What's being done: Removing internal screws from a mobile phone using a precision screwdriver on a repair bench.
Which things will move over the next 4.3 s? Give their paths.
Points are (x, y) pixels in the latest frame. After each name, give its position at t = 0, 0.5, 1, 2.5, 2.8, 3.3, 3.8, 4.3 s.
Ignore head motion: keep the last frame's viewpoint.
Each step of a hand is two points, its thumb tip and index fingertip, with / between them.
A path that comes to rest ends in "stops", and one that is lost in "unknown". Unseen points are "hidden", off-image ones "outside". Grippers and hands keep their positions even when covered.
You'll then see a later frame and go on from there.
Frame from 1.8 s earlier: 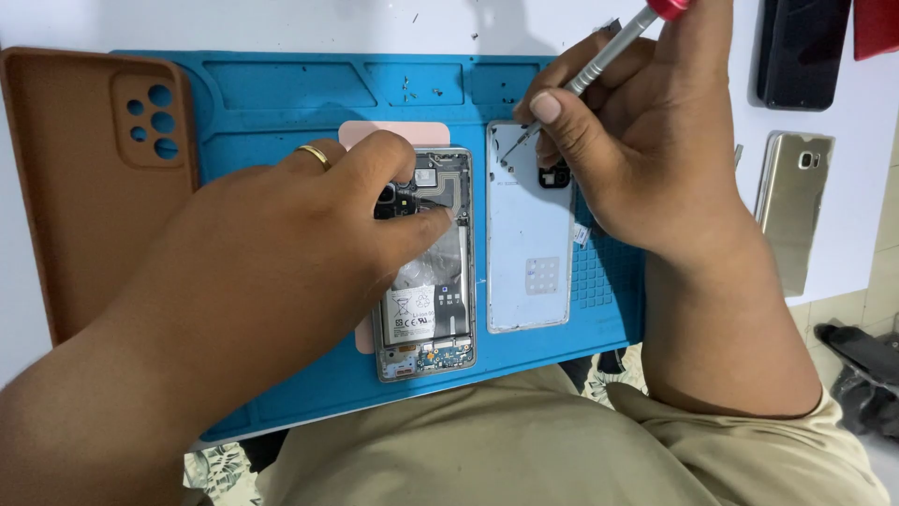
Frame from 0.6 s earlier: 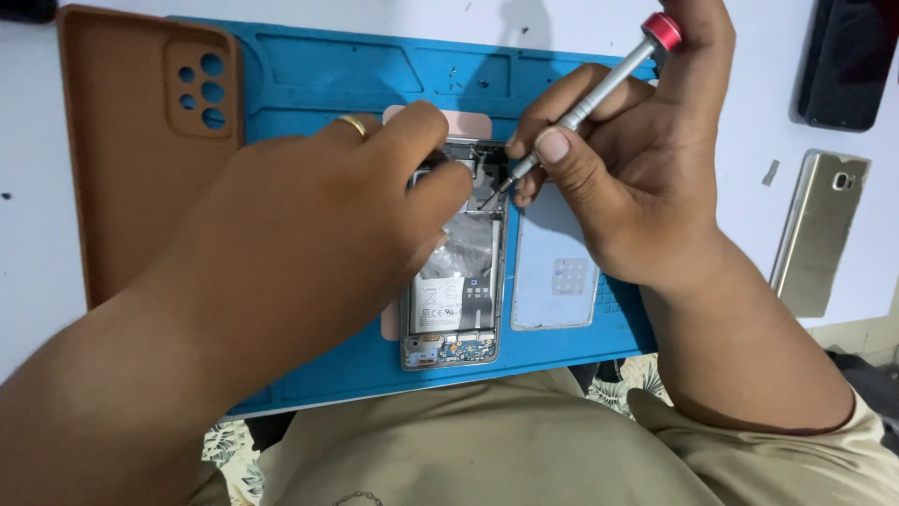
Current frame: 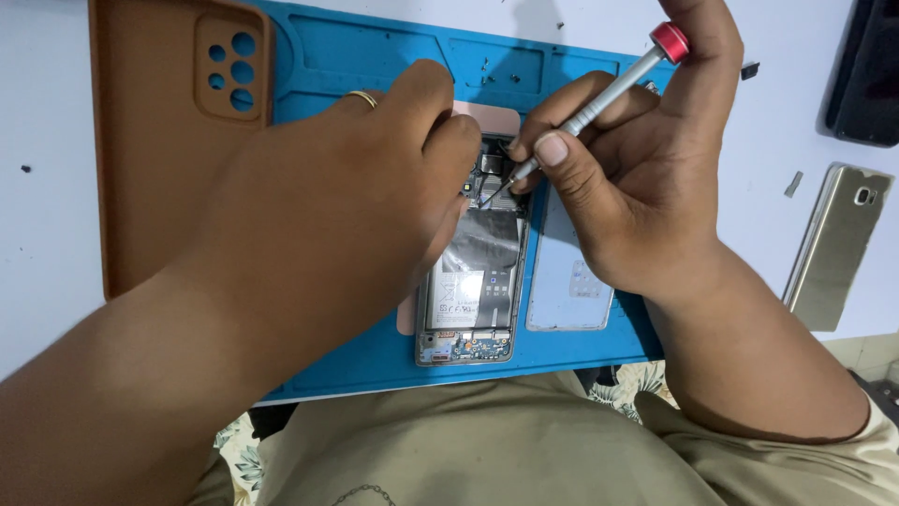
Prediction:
silver precision screwdriver with red cap: (587, 112) (589, 116) (590, 114) (593, 142) (593, 174) (555, 210) (535, 224) (544, 215)
left hand: (447, 176)/(435, 156) (449, 179)/(438, 157) (452, 180)/(442, 150) (450, 199)/(438, 146) (454, 200)/(444, 144) (445, 189)/(440, 143) (448, 184)/(428, 158) (449, 193)/(441, 143)
right hand: (540, 137)/outside (539, 141)/outside (545, 134)/outside (550, 165)/(698, 40) (545, 203)/(681, 106) (542, 229)/(618, 167) (516, 260)/(554, 227) (526, 234)/(565, 185)

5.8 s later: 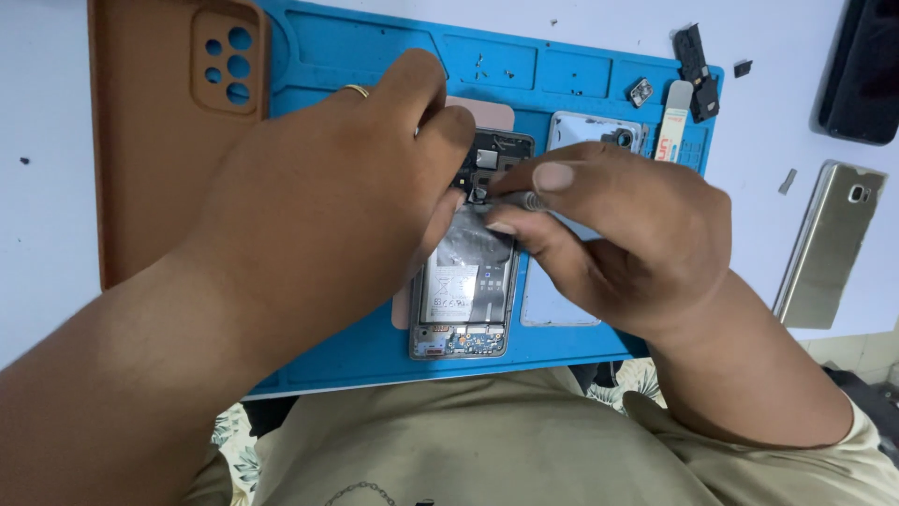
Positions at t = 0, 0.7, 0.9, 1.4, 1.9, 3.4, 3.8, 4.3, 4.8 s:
silver precision screwdriver with red cap: (534, 201) (725, 70) (701, 70) (681, 65) (693, 67) (552, 144) (483, 205) (500, 191) (506, 186)
left hand: (450, 196)/(437, 136) (450, 191)/(434, 145) (454, 191)/(444, 130) (445, 255)/(438, 137) (454, 252)/(471, 128) (441, 166)/(453, 158) (440, 171)/(454, 146) (426, 149)/(455, 128) (433, 165)/(454, 128)
right hand: (501, 231)/(544, 179) (690, 83)/outside (686, 57)/outside (646, 71)/outside (651, 66)/outside (517, 162)/(616, 61) (477, 232)/(498, 208) (499, 216)/(518, 151) (503, 204)/(525, 135)

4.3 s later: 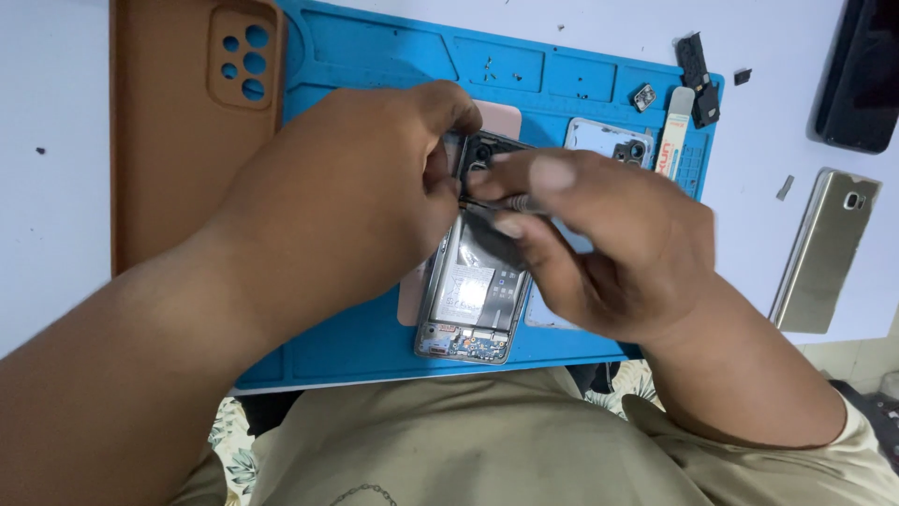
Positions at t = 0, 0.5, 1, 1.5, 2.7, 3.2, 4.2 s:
silver precision screwdriver with red cap: (520, 202) (525, 198) (526, 197) (518, 202) (759, 33) (736, 30) (676, 56)
left hand: (440, 159)/(468, 138) (447, 174)/(467, 137) (441, 175)/(470, 139) (442, 184)/(472, 139) (457, 202)/(468, 130) (450, 198)/(459, 128) (437, 287)/(493, 121)
right hand: (516, 226)/(542, 166) (520, 215)/(548, 150) (527, 214)/(544, 157) (505, 219)/(528, 175) (749, 30)/outside outside (729, 10)/(692, 38)

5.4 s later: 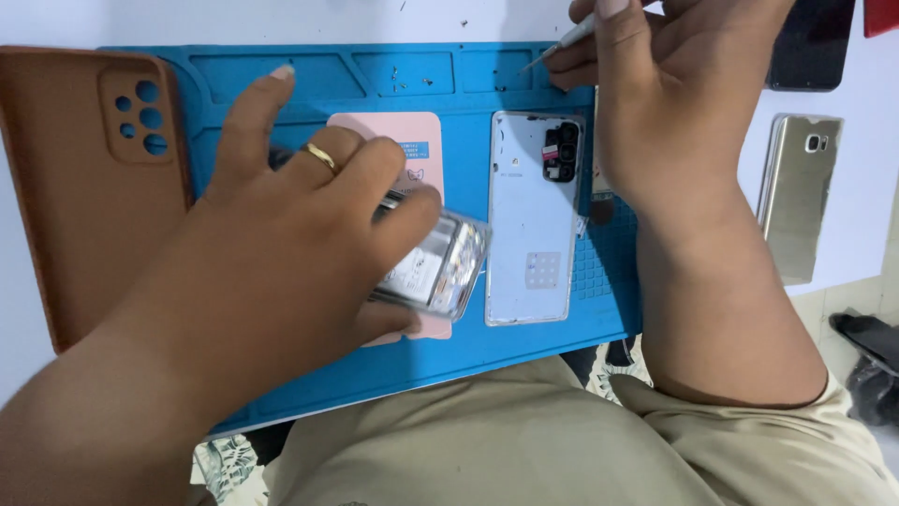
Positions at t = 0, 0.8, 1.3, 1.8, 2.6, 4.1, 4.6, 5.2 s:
silver precision screwdriver with red cap: (587, 27) (575, 40) (584, 35) (631, 38) (648, 76) (803, 59) (663, 125) (625, 168)
opened smartphone with exposed battery: (382, 239) (367, 198) (370, 200) (385, 211) (389, 205) stops
left hand: (409, 328)/(405, 208) (445, 240)/(342, 145) (437, 252)/(351, 147) (466, 243)/(410, 137) (448, 184)/(437, 197) (422, 189)/(428, 181) (438, 182)/(431, 174) (433, 187)/(434, 192)
right hand: outside outside outside (636, 16)/outside (697, 41)/(653, 84) (840, 74)/(772, 100) (648, 80)/(620, 112) (613, 148)/(596, 145)

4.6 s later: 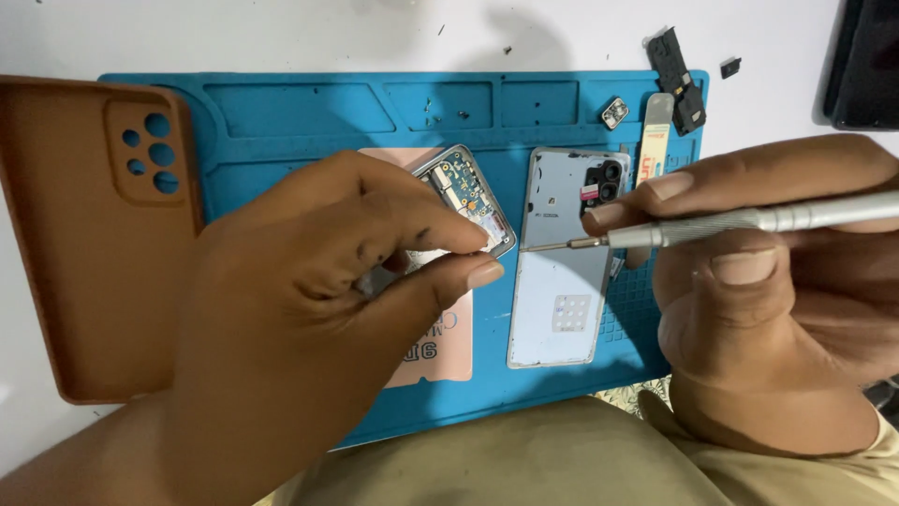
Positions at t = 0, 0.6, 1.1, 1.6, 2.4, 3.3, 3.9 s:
silver precision screwdriver with red cap: (751, 222) (700, 264) (698, 265) (699, 265) (654, 199) (584, 227) (565, 240)
left hand: (479, 257)/(471, 246) (476, 271)/(476, 276) (480, 272)/(480, 267) (489, 275)/(481, 263) (375, 237)/(429, 193) (389, 233)/(429, 200) (394, 236)/(425, 197)
right hand: (748, 182)/(691, 185) (694, 251)/(660, 221) (666, 255)/(640, 219) (663, 262)/(630, 231) (599, 187)/(595, 192) (555, 241)/(658, 157) (544, 272)/(600, 239)

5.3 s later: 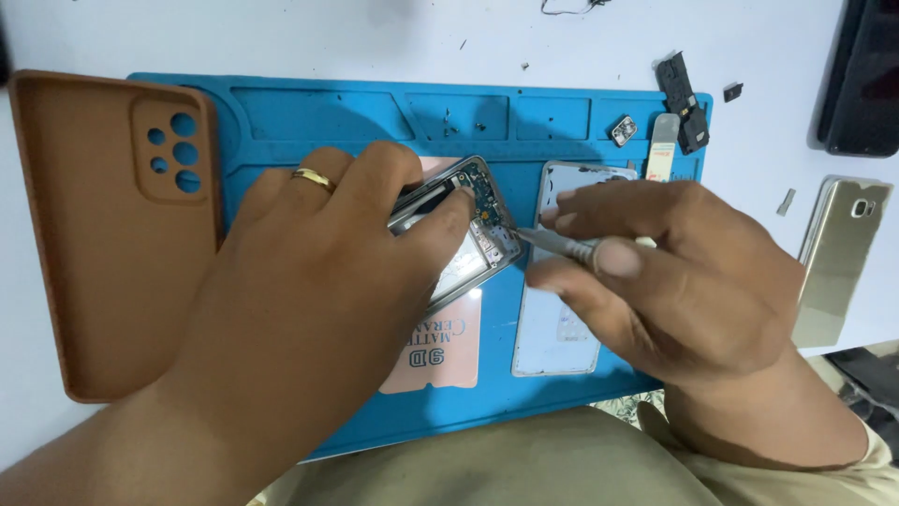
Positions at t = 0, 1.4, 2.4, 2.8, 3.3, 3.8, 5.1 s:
silver precision screwdriver with red cap: (573, 249) (695, 20) (677, 170) (673, 186) (691, 212) (700, 240) (628, 229)
opened smartphone with exposed battery: (419, 253) (418, 274) (421, 276) (421, 276) (421, 276) (421, 276) (418, 260)
left hand: (411, 263)/(448, 205) (399, 266)/(462, 226) (471, 236)/(446, 200) (473, 229)/(456, 224) (474, 229)/(461, 212) (475, 230)/(463, 223) (416, 325)/(393, 223)
right hand: (538, 291)/(604, 247) (639, 2)/(680, 15) (714, 169)/(790, 90) (708, 187)/(785, 105) (702, 218)/(814, 148) (691, 247)/(840, 205) (610, 237)/(651, 175)

